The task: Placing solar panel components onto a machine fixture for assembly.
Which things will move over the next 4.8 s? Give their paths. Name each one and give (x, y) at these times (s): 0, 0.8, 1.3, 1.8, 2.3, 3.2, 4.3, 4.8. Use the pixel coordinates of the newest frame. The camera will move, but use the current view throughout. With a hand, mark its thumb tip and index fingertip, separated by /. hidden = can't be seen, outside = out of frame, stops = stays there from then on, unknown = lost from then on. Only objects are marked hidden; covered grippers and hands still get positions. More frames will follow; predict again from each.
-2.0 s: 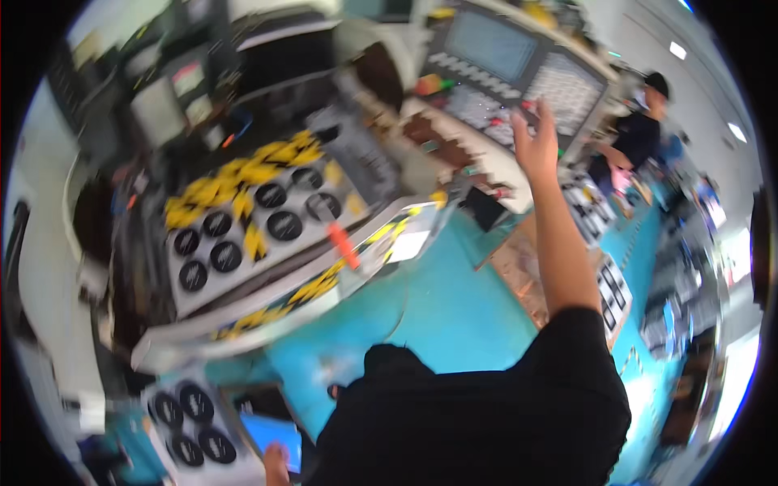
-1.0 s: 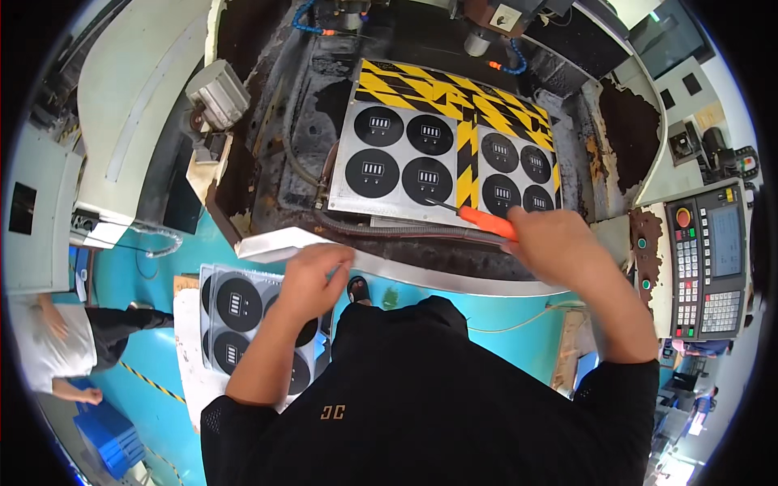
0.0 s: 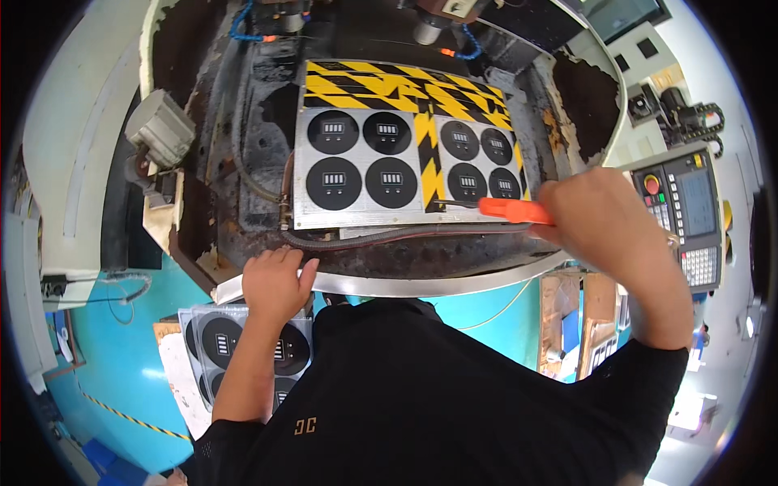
orange air blow gun: (513, 210) (547, 196) (481, 215) (579, 257) (585, 254) stops
clear sheet with four black discs: (361, 157) (361, 157) (361, 157) (361, 157) (361, 157) (361, 165) (402, 136) (265, 419)
clear sheet with four black discs: (481, 164) (481, 164) (481, 164) (481, 164) (481, 164) (472, 172) (435, 137) (244, 361)
left hand: (311, 264)/(299, 256) (314, 259)/(313, 253) (314, 263)/(314, 254) (298, 267)/(298, 254) (298, 255)/(290, 248) (298, 203)/(294, 211) (350, 164)/(347, 148) (278, 468)/(247, 451)
right hand: (542, 234)/(563, 216) (535, 209)/(545, 218) (470, 247)/(486, 241) (570, 279)/(574, 270) (614, 191)/(616, 192) (504, 197)/(514, 207) (502, 165)/(492, 153) (455, 256)/(435, 246)

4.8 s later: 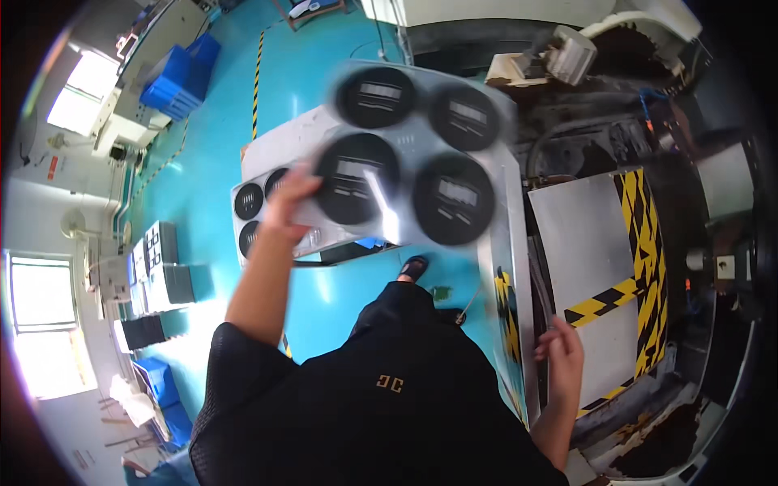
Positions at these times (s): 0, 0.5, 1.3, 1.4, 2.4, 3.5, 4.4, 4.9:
orange air blow gun: (545, 481) (545, 481) (411, 366) (416, 363) (565, 274) (618, 364) (606, 392) (581, 369)
clear sheet with four black discs: (407, 152) (266, 209) (273, 208) stops
clear sheet with four black discs: (411, 154) (273, 213) hidden hidden hidden hidden hidden hidden
left hand: (313, 179)/(320, 153) (235, 248)/(229, 241) (380, 181)/(390, 170) (382, 176)/(392, 165) (395, 167)/(392, 142) (389, 162)/(386, 138) (397, 165)/(395, 140) (393, 182)/(401, 176)
right hand: (556, 335)/(557, 316) (500, 411)/(508, 405) (392, 388)/(418, 398) (403, 383)/(426, 394) (554, 297)/(565, 302) (602, 367)/(599, 380) (595, 389)/(590, 395) (557, 394)/(561, 392)

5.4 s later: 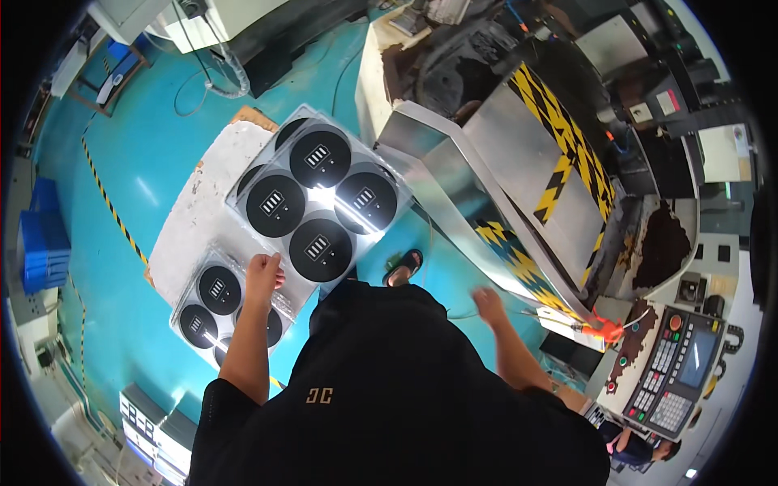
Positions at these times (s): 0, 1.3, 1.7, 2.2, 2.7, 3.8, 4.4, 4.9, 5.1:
clear sheet with four black discs: (320, 204) (376, 173) (454, 122) (372, 31) (303, 192) (310, 203) (446, 82) (525, 152) (520, 149)
clear sheet with four black discs: hidden (376, 179) (549, 167) (515, 168) (551, 190) (589, 216) (580, 217) stops
left hand: (276, 254)/(274, 263) (301, 230)/(315, 211) (394, 131)/(402, 113) (296, 116)/(331, 85) (257, 268)/(261, 240) (371, 236)/(373, 195) (495, 92)/(489, 60) (479, 115)/(492, 108) (463, 129)/(486, 121)
right hand: (477, 292)/(476, 291) (488, 205)/(469, 189) (595, 224)/(588, 215) (582, 215)/(572, 203) (407, 185)/(396, 182) (610, 249)/(611, 245) (580, 200)/(562, 189) (542, 192)/(540, 189) (536, 192)/(536, 188)

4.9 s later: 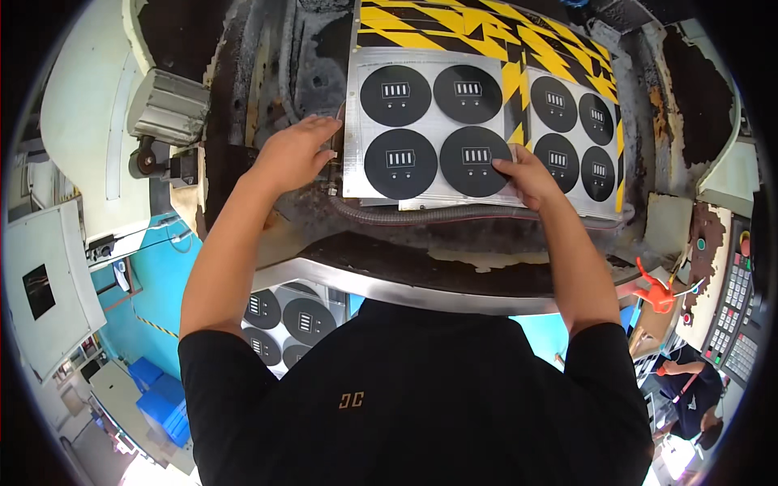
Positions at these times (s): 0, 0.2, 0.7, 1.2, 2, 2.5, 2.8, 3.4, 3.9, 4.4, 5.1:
clear sheet with four black discs: (434, 129) (433, 117) stops
left hand: (331, 154)/(341, 126) (343, 162)/(360, 127) (350, 164)/(369, 125) (352, 164)/(369, 125) (351, 164)/(370, 124) (352, 178)/(371, 121) (351, 182)/(371, 123) unknown
right hand: (497, 156)/(495, 144) (490, 157)/(489, 145) (490, 154)/(491, 139) (492, 152)/(491, 141) (491, 155)/(493, 142) (492, 154)/(492, 140) (489, 156)/(490, 144) (489, 157)/(490, 143) (492, 157)/(515, 137) (484, 171)/(505, 132) (483, 169)/(504, 131)

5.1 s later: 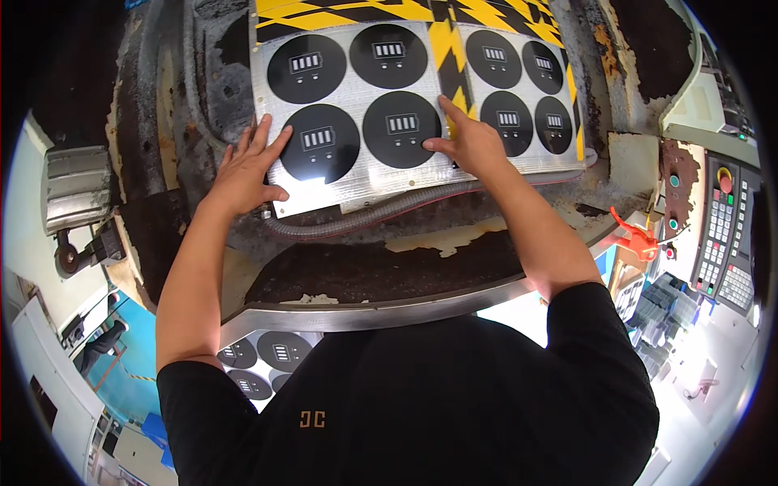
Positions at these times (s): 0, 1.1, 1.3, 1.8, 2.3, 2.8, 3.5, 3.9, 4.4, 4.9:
right hand: (427, 145)/(443, 97) (522, 145)/(541, 88) (696, 167)/(705, 141) (603, 112)/(588, 105) (581, 105)/(570, 106) (573, 116)/(565, 109) (569, 113)/(565, 113) stops

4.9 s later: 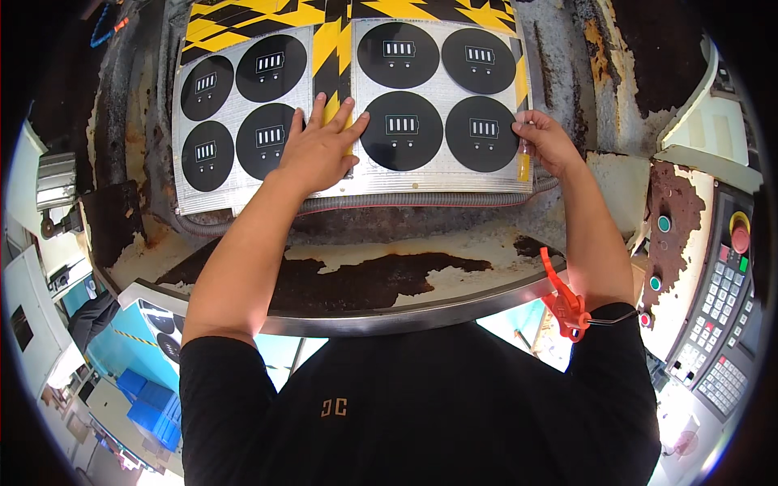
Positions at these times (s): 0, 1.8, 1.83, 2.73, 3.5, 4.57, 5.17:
right hand: (514, 124)/(514, 121) (514, 124)/(514, 120) (515, 123)/(515, 121) (501, 132)/(517, 97) (603, 153)/(616, 139) (670, 358)/(678, 356) (673, 359)/(675, 347)

